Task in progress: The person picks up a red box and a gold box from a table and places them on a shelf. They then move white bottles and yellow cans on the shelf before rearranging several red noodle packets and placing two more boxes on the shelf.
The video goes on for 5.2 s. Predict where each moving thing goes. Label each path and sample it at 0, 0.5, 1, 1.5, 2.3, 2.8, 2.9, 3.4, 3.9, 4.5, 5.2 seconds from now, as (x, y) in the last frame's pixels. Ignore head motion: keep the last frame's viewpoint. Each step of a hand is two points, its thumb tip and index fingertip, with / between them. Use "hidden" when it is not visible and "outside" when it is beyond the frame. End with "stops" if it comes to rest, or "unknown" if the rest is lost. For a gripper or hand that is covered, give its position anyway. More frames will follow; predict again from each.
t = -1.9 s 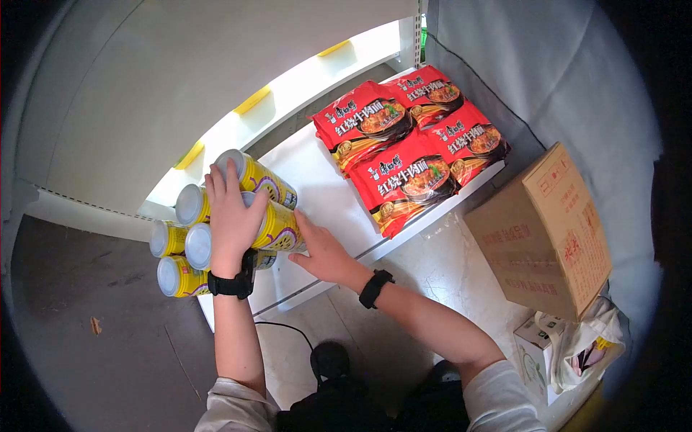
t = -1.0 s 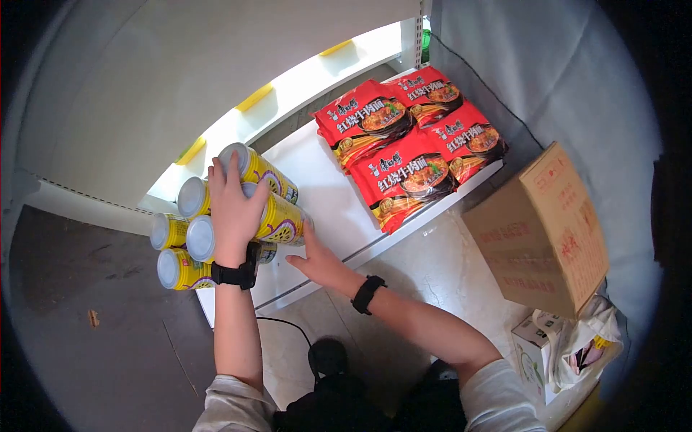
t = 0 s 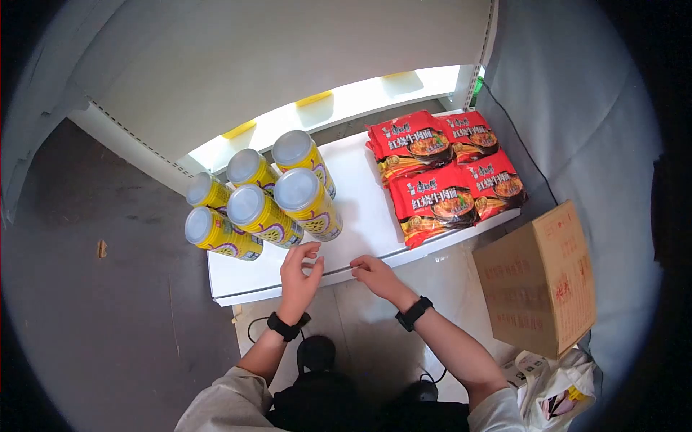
pair of red noodle packets: (432, 204) (432, 204) (432, 204) (433, 204) (426, 210) (413, 193) (413, 193) (414, 192) (418, 192) (414, 192) (409, 196)
pair of red noodle packets: (410, 145) (410, 145) (410, 145) (410, 145) (410, 145) (410, 145) (410, 145) (410, 145) (404, 138) (403, 138) (394, 140)
left hand: (321, 260)/(319, 247) (287, 232)/(259, 219) (372, 266)/(362, 247) (410, 199)/(410, 204) (409, 229)/(396, 196) (401, 205)/(384, 176) (401, 206)/(385, 177) (404, 205)/(386, 175) (366, 162)/(391, 160) (368, 162)/(395, 160) (363, 169)/(385, 168)
right hand: (352, 268)/(351, 264) (378, 267)/(374, 266) (467, 232)/(461, 230) (466, 218)/(455, 223) (461, 216)/(445, 215) (441, 211)/(443, 212) (440, 213)/(447, 213) (456, 191)/(471, 179) (450, 140)/(442, 144) (443, 134)/(429, 140) (436, 138)/(427, 141)

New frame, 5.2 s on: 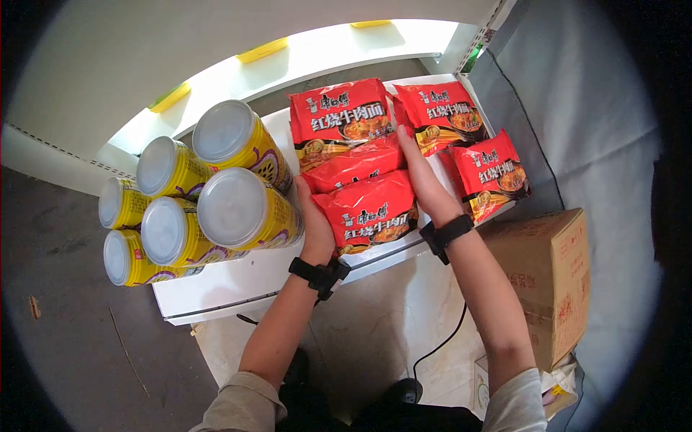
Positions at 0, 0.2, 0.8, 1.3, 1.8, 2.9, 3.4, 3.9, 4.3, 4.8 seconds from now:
pair of red noodle packets: (488, 175) (488, 175) (488, 175) (488, 175) (477, 170) (470, 159) (457, 159) stops
pair of red noodle packets: (441, 114) (441, 114) (441, 114) (441, 114) (441, 114) (441, 114) (441, 114) (436, 107) (428, 105) (426, 104)
left hand: (291, 173)/(327, 161) (287, 174)/(320, 163) (299, 209)/(314, 191) (347, 235)/(323, 208) (469, 200)/(446, 182) (463, 181)/(436, 147) (462, 178)/(418, 149) (461, 181)/(416, 150) (460, 184)/(414, 157) (461, 184)/(416, 157)
right hand: (403, 123)/(390, 120) (400, 125)/(378, 129) (408, 196)/(420, 168) (382, 226)/(402, 184) (510, 139)/(511, 144) (503, 159)/(486, 152) (511, 128)/(494, 129) (473, 120)/(462, 118) (466, 119)/(455, 118) (479, 114)/(468, 121)

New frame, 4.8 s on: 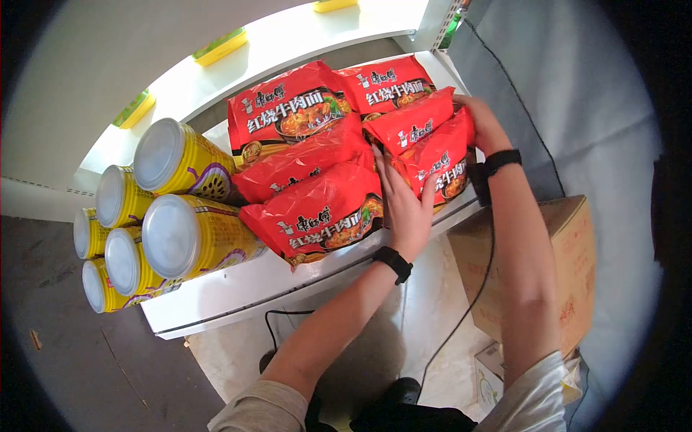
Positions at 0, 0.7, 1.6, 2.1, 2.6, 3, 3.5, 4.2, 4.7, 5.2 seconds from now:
left hand: (434, 171)/(378, 146) (432, 174)/(382, 137) (431, 255)/(435, 223) outside/(336, 414) unknown
right hand: (452, 90)/(441, 98) (469, 120)/(448, 127) (477, 146)/(480, 138) (589, 392)/(585, 387) unknown

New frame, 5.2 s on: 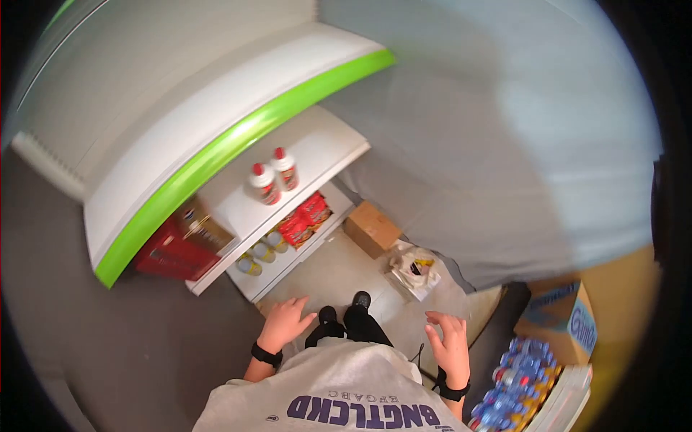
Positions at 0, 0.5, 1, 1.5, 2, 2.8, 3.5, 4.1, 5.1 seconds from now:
long cream carton: (564, 405) (564, 405) (564, 405) (564, 405) (564, 405) (558, 423) (560, 409) (470, 388) (365, 289)
left hand: (314, 312)/(306, 295) (413, 325)/(419, 309) (486, 389)/(492, 378) (505, 409)/(512, 401) (525, 418)/(530, 411) outside outside outside (401, 370)/(354, 334)
right hand: (428, 325)/(431, 313) (473, 382)/(478, 375) (504, 425)/(509, 421) outside outside outside outside outside (409, 349)/(380, 311)

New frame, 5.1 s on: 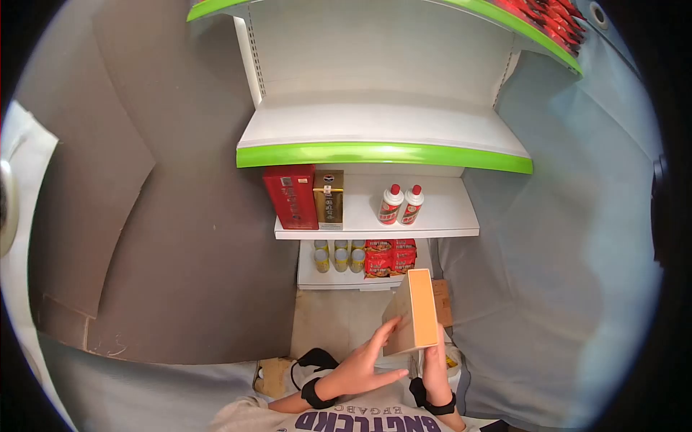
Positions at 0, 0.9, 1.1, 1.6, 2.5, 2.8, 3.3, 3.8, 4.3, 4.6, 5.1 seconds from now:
long cream carton: (413, 312) (361, 210) (360, 195) (349, 189) (343, 192) (342, 191) (336, 190) (332, 188) (329, 181) stops
left hand: (403, 368)/(397, 315) (363, 245)/(359, 214) (361, 225)/(358, 208) (347, 206)/(345, 192) (316, 221)/(319, 220) (298, 215)/(296, 216) (276, 203)/(265, 190) (273, 205)/(260, 193) (276, 218)/(261, 212) (278, 221)/(263, 216) (283, 225)/(273, 220)
right hand: (427, 344)/(422, 317) (366, 225)/(364, 224) (362, 206)/(362, 206) (354, 184)/(351, 191) (351, 180)/(349, 184) (354, 178)/(352, 182) (342, 182)/(341, 187) stops

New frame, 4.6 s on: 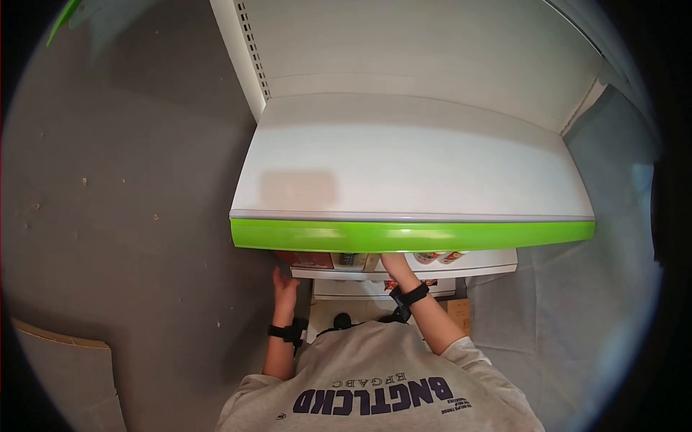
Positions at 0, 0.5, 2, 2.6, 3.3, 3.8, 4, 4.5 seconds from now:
left hand: (296, 277)/(276, 263) (302, 282)/(288, 268) outside outside outside unknown
right hand: (377, 235)/(373, 237) (384, 236)/(380, 235) outside outside outside unknown

